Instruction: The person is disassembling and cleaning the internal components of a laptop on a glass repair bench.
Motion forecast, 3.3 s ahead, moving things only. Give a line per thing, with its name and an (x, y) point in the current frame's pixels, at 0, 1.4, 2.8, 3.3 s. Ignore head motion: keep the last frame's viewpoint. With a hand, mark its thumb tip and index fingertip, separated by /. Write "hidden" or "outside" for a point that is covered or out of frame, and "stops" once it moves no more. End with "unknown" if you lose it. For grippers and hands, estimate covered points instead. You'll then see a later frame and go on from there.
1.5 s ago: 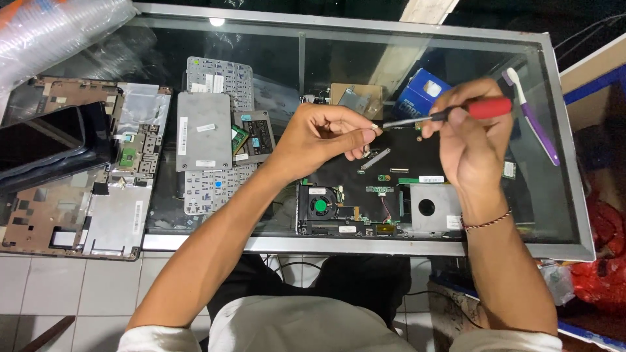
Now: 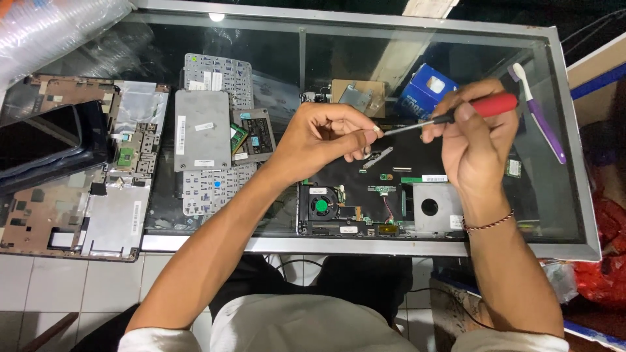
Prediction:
red-handled screwdriver: (454, 115) (444, 126) (461, 113) (457, 114)
small circuit module with cable and white connector: (367, 149) (382, 128) stops
left hand: (372, 139)/(378, 134) (367, 132)/(364, 123) stops
right hand: (459, 106)/(459, 105) (442, 119)/(441, 116) (469, 102)/(466, 106) (463, 101)/(461, 106)

